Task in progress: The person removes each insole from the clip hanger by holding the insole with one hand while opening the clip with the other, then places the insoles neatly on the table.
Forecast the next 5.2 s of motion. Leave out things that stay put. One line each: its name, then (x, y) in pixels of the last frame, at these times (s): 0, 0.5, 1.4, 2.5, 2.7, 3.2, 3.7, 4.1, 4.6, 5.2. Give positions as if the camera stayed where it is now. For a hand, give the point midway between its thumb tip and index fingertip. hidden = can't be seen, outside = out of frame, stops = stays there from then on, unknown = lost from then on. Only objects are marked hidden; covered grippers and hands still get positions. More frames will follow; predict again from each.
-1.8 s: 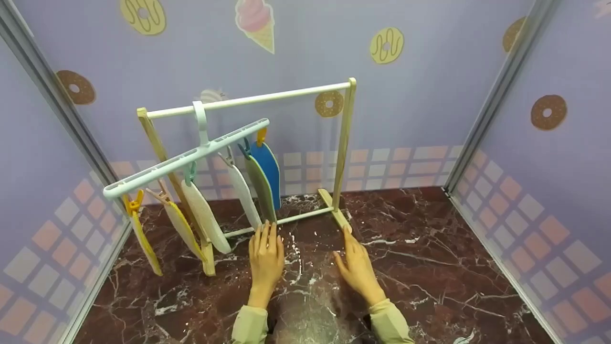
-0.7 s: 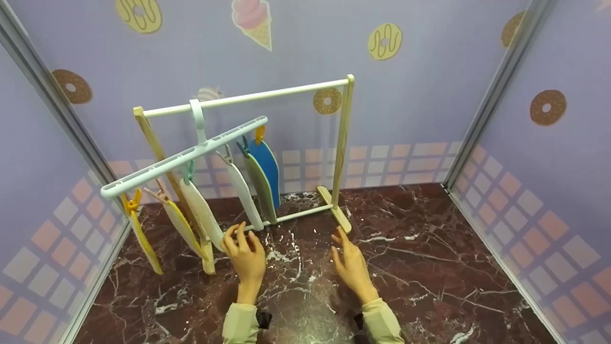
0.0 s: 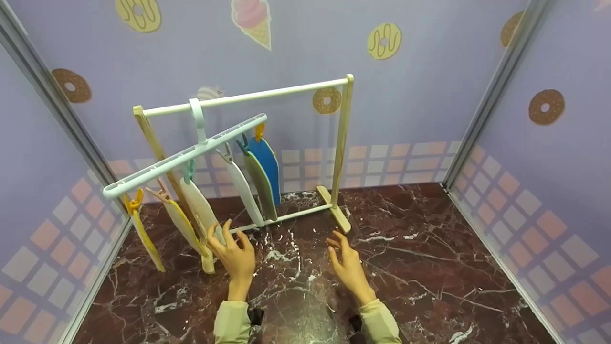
gray insole with yellow edge: (147, 240) (147, 240) (147, 240) (147, 240) (147, 240) (147, 240) (147, 240) (147, 240) (140, 224) (145, 224)
left hand: (231, 220) (225, 216) (206, 207) (191, 198) (184, 199) (168, 203) (139, 212) (121, 214) (132, 205) (139, 204)
right hand: (327, 235) (324, 237) (318, 238) (314, 238) stops

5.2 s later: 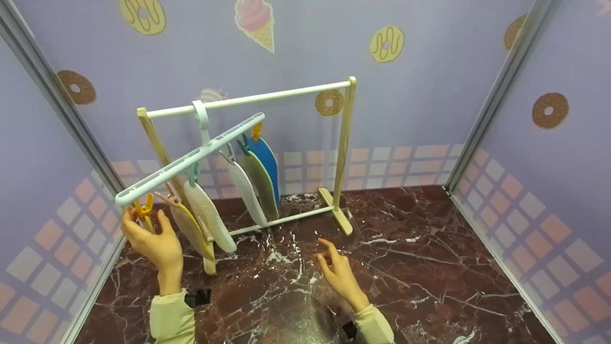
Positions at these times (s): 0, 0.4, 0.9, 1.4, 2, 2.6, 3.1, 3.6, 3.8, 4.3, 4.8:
gray insole with yellow edge: (149, 225) (151, 231) (180, 259) (197, 262) (216, 263) (226, 268) stops
gray insole with yellow edge: (191, 230) (192, 235) (200, 235) (214, 238) (228, 234) (233, 227) stops
left hand: (142, 205) (148, 207) (163, 213) (181, 216) (204, 214) (214, 213) stops
right hand: (314, 243) (310, 246) (303, 251) (299, 255) (295, 255) (280, 254) (267, 248) (260, 242) (256, 241) (249, 241) (244, 245)

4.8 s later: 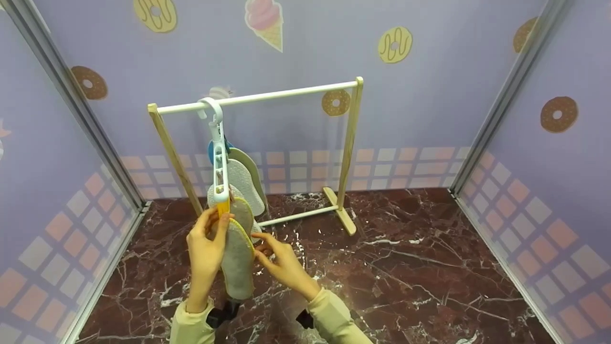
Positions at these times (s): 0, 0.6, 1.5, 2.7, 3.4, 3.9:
left hand: (223, 208) (223, 207) (223, 202) (224, 200) (226, 197) (224, 194)

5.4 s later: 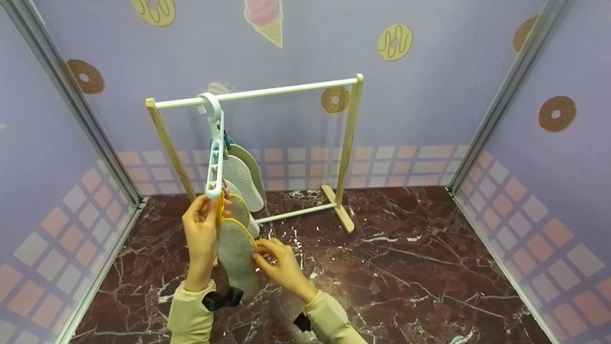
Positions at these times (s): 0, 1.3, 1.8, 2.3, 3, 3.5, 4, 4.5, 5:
gray insole with yellow edge: (239, 258) (261, 244) (280, 238) (290, 243) (300, 252) (303, 254) (305, 262) stops
gray insole with yellow edge: (239, 210) (227, 225) (225, 225) (223, 226) (222, 227) (219, 226) (216, 228) stops
left hand: (217, 192) (207, 193) (197, 193) (188, 194) (184, 199) stops
right hand: (249, 248) (272, 236) (289, 228) (298, 226) (306, 228) (306, 232) (309, 239) (309, 243) (309, 246)

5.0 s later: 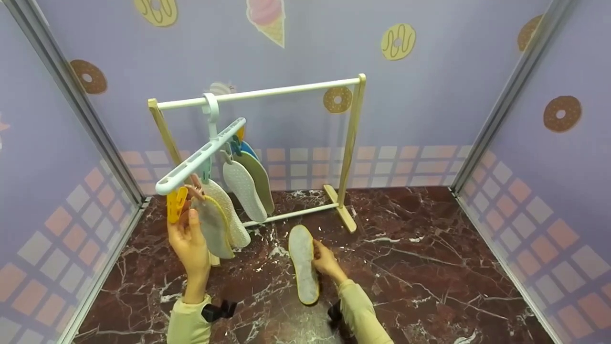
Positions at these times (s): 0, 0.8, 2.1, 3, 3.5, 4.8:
left hand: (184, 202) (178, 202) (185, 194) (191, 191) stops
right hand: (311, 246) (311, 246) (312, 246) (307, 241) (302, 237) (286, 232)

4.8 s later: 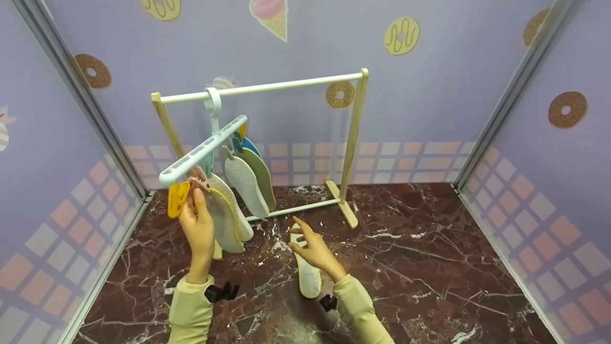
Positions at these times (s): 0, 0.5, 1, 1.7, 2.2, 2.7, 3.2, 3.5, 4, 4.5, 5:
gray insole with yellow edge: (224, 221) (230, 223) (234, 223) (235, 226) (237, 227) (237, 227) (238, 227) stops
left hand: (195, 181) (198, 181) (203, 184) (210, 183) (211, 187) (209, 187) (212, 183) (213, 184) (217, 177) (218, 175) (224, 180)
right hand: (288, 226) (284, 225) (280, 225) (270, 228) (263, 230) (259, 233) (255, 238) (254, 239) (251, 241) stops

